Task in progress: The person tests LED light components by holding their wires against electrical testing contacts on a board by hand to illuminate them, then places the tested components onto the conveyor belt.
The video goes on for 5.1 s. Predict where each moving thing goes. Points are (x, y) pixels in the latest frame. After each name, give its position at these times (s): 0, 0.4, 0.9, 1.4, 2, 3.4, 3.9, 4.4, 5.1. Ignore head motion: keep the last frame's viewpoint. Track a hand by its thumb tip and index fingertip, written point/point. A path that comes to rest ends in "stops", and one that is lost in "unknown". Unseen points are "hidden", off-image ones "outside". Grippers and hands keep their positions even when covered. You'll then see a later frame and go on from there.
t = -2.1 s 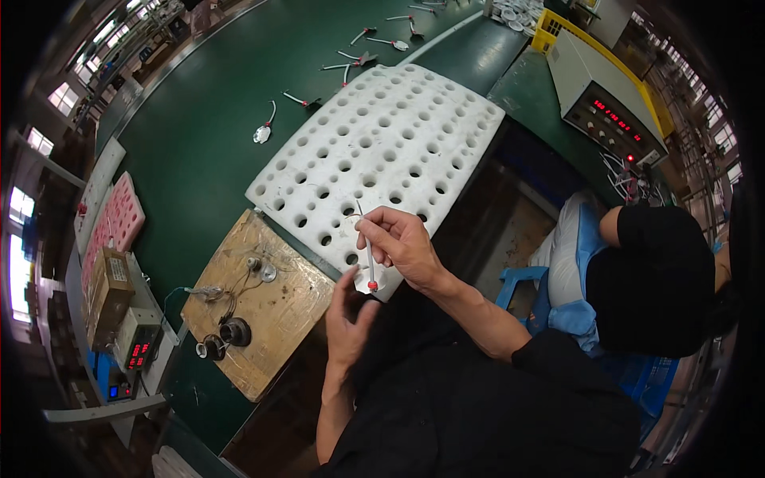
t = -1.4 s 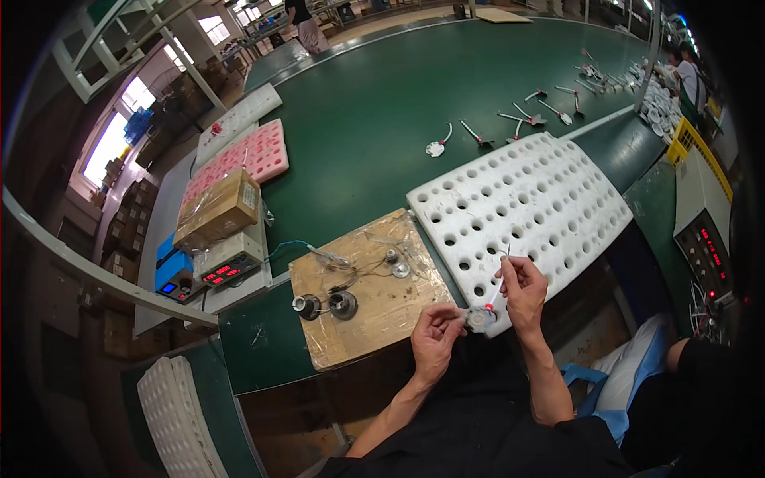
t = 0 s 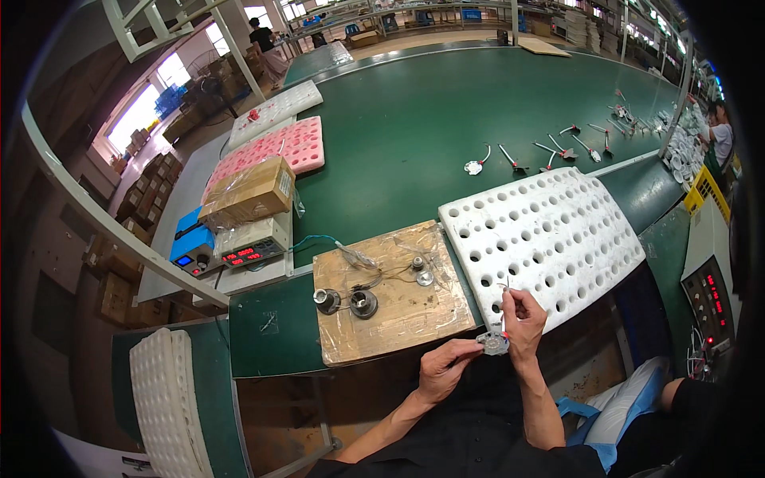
round LED module with white wire lead: (494, 343) (476, 341) (410, 319) (406, 311) (418, 307) (435, 297) (429, 299) (428, 300) (430, 312)
left hand: (474, 355)/(479, 346) (462, 354)/(461, 346) (403, 331)/(398, 323) (399, 324)/(396, 315) (413, 326)/(408, 321) (424, 321)/(419, 316) (420, 330)/(416, 318) (416, 330)/(415, 319) (423, 325)/(418, 319)
right hand: (506, 296)/(505, 294) (481, 297)/(480, 293) (432, 292)/(436, 292) (430, 287)/(437, 285) (435, 274)/(440, 273) (445, 272)/(455, 273) unknown

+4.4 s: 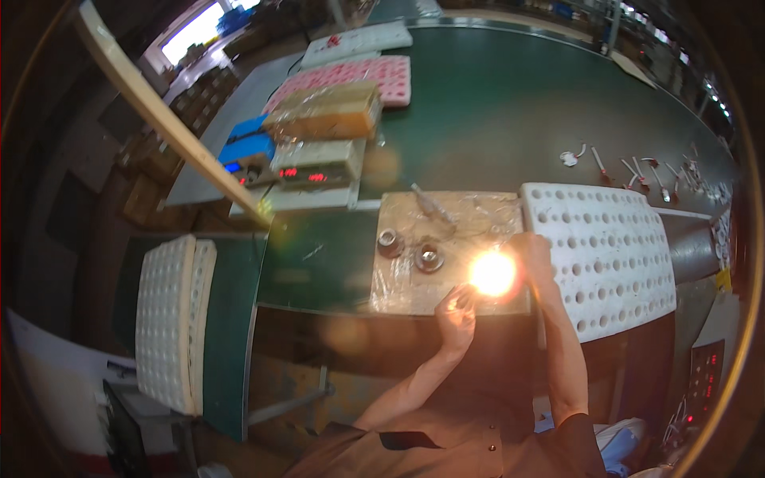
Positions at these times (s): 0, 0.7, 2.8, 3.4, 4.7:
round LED module with white wire lead: (493, 272) (491, 285) hidden (490, 134) (494, 136)

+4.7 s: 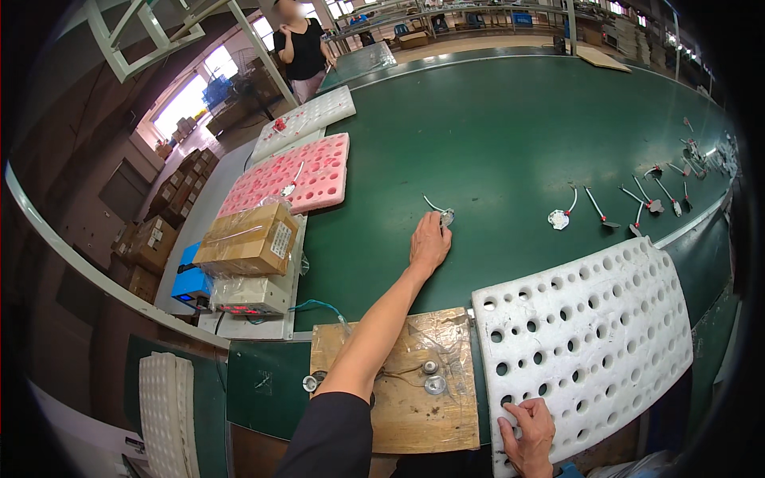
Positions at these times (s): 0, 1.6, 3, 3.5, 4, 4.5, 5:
round LED module with white wire lead: (446, 216) (453, 215) (460, 214) (461, 214) (461, 214) (469, 221) (530, 384)
left hand: (445, 227)/(439, 221) (452, 226)/(446, 220) (457, 224)/(451, 218) (460, 223)/(455, 217) (463, 222)/(455, 213) (469, 215)/(453, 202) unknown

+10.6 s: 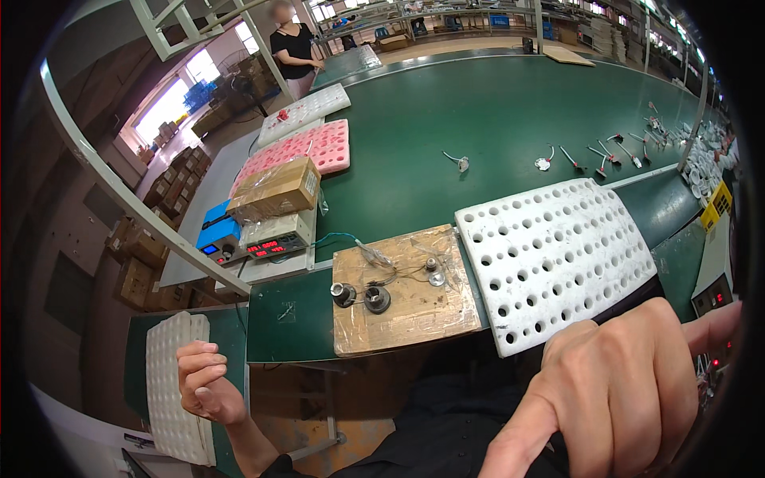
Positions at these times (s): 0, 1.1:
left hand: (201, 391)/(223, 369) (231, 371)/(251, 356)

